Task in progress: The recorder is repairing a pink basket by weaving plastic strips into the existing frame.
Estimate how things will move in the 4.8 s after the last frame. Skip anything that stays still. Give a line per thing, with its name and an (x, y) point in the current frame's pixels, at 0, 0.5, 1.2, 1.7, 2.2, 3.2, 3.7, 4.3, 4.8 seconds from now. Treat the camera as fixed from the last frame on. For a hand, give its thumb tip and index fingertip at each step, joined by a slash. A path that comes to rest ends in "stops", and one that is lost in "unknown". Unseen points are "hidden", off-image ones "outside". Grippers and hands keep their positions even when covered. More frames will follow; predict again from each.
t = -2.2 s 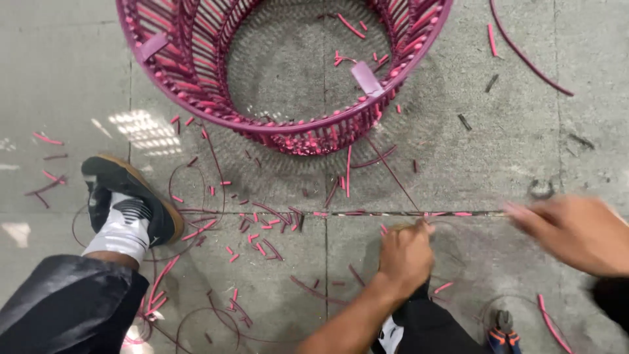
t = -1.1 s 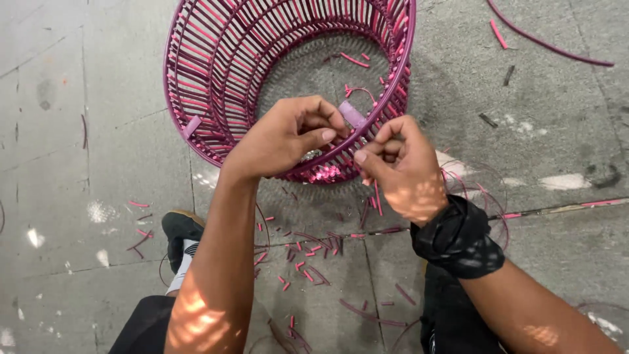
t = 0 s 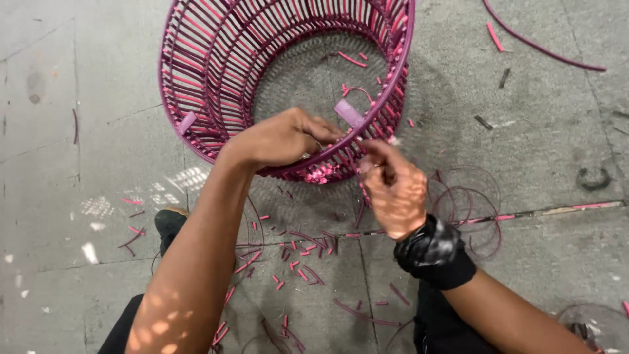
long thin purple weaving strip: (460, 206) (435, 205) (462, 205) (473, 198) (414, 219) (409, 202) (485, 197) (484, 202) (468, 203)
left hand: (318, 147)/(344, 142) (304, 124)/(303, 121) (384, 202)/(399, 189) (491, 305)/(490, 285) (430, 243)/(436, 251) (349, 140)/(350, 128) (351, 146)/(363, 135) (356, 140)/(358, 137) (333, 160)/(359, 152)
right hand: (365, 161)/(367, 147) (354, 163)/(360, 168) outside (561, 258)/(557, 253) unknown

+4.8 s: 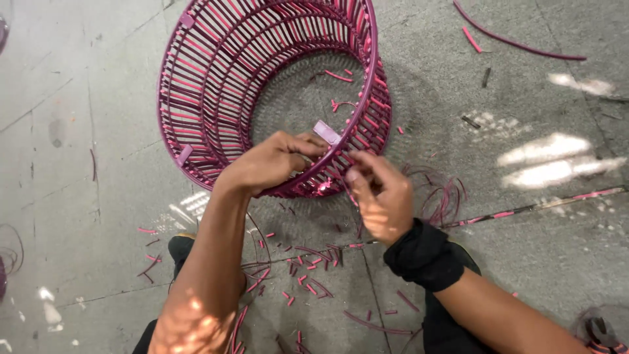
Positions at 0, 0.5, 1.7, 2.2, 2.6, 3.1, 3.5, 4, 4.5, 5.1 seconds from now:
long thin purple weaving strip: (440, 199) (438, 208) (483, 229) (408, 215) (420, 231) (323, 203) (347, 202) (444, 217) (402, 271) (390, 226)
left hand: (308, 169)/(333, 159) (321, 174)/(334, 162) (400, 229)/(411, 179) (485, 328)/(483, 315) (382, 206)/(397, 203) (369, 227)/(357, 203) (364, 293)/(368, 282) (404, 290)/(398, 260) (363, 209)/(371, 214) (402, 246)/(405, 246)

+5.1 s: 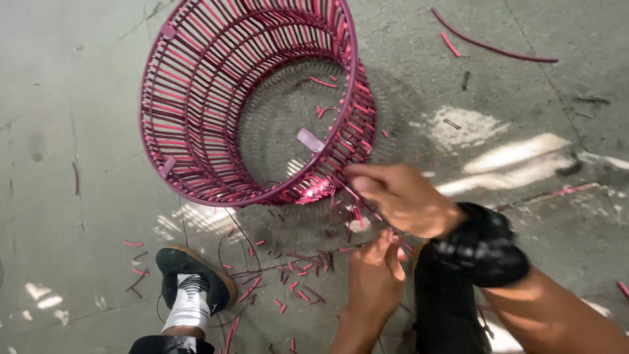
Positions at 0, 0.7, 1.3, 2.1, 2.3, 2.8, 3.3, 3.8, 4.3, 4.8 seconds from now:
long thin purple weaving strip: (378, 218) (360, 215) (359, 228) (356, 231) (358, 210) (335, 228) (330, 226) (320, 215) (330, 207) (341, 195)
left hand: (391, 238)/(394, 237) (322, 167)/(312, 152) (323, 163)/(311, 154) (322, 166)/(305, 150) (315, 175)/(299, 156) (295, 168)/(288, 144) (295, 162)/(310, 149) (296, 129)/(297, 133) (300, 140)/(299, 141) (311, 150)/(319, 147)
right hand: (360, 182)/(353, 176) (367, 154)/(363, 163) (359, 189)/(353, 202) (368, 188)/(359, 199) (372, 186)/(362, 190) (332, 177)/(323, 168) (321, 165)/(338, 149) (352, 154)/(362, 140) (355, 183)/(355, 179) (350, 187)/(352, 185)

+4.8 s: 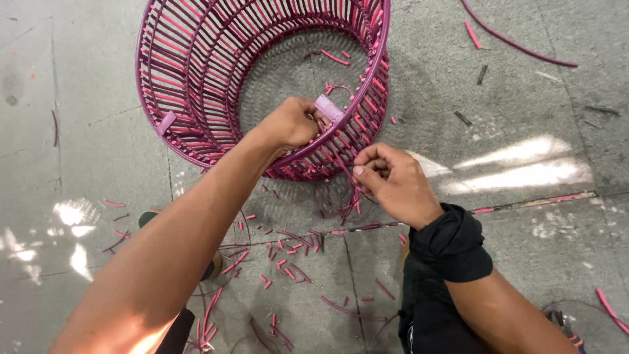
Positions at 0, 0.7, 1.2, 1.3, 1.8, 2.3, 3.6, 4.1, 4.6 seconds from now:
long thin purple weaving strip: (346, 177) (337, 193) (333, 191) (336, 179) (447, 202) (406, 205) (380, 168) (398, 207) (413, 239)
left hand: (319, 130)/(328, 128) (289, 140)/(324, 144) (302, 148)/(324, 141) (298, 144)/(321, 134) (407, 249)/(418, 228) (436, 243)/(438, 233) unknown
right hand: (357, 168)/(359, 167) (349, 158)/(350, 127) (330, 147)/(339, 152) (335, 145)/(346, 160) (542, 238)/(526, 229) (491, 199)/(488, 192) (393, 172)/(395, 164) unknown

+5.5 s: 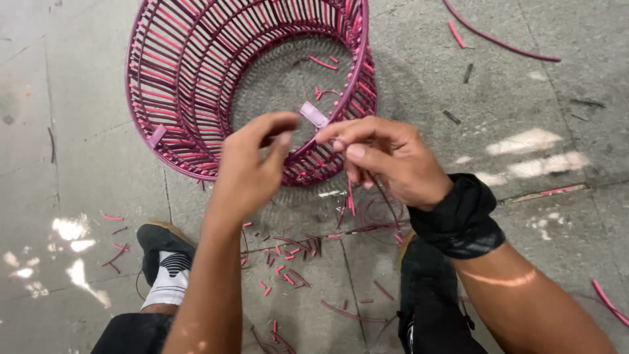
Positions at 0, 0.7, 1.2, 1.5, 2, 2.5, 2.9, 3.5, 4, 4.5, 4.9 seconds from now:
long thin purple weaving strip: (383, 202) (352, 201) (360, 200) (365, 200) (365, 199) (336, 183) (477, 194) (413, 194) (520, 197) (395, 215) (382, 234)
left hand: (292, 138)/(296, 122) (314, 137)/(325, 128) (312, 133)/(318, 130) (312, 121)/(316, 122) (310, 137)/(315, 128) (304, 129)/(306, 145) (422, 259)/(425, 242) (483, 290)/(484, 288) (372, 166)/(381, 149) (421, 247)/(418, 253) (323, 163)/(315, 150)
right hand: (354, 152)/(343, 149) (332, 138)/(345, 135) (345, 145)/(358, 113) (362, 145)/(369, 124) (355, 163)/(355, 157) (326, 155)/(326, 147) (563, 258)/(568, 236) (385, 184)/(384, 174) outside (372, 169)/(359, 159) (380, 153)/(376, 171)

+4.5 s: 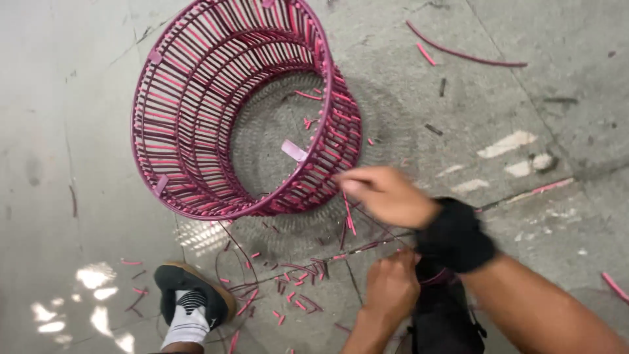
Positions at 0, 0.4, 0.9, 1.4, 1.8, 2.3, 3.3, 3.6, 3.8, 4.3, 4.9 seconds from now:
pink and purple woven basket: (244, 103) (244, 103) (244, 103) (244, 103) (244, 103) (244, 103) (257, 129) (258, 151) (256, 154) (235, 83) (264, 81)
long thin purple weaving strip: (383, 228) (359, 251) (330, 236) (333, 252) (333, 252) (334, 253) (385, 227) (389, 234) (392, 240) (310, 212) (363, 215)
left hand: (413, 258)/(410, 264) (298, 188)/(288, 177) (292, 162)/(286, 153) (297, 175)/(289, 157) (303, 164)/(287, 159) (301, 172)/(289, 161) (310, 192)/(306, 181) (323, 195)/(319, 189) (317, 202)/(315, 194) (293, 145)/(289, 128) (318, 145)/(311, 127)
right hand: (353, 186)/(341, 178) (348, 175)/(349, 191) (309, 141)/(312, 169) (367, 141)/(368, 169) (364, 192)/(362, 220) (375, 176)/(381, 175) (378, 190)/(373, 191) (376, 189)/(367, 187) (377, 195)/(369, 191) (334, 154)/(325, 149) (341, 156)/(328, 159)

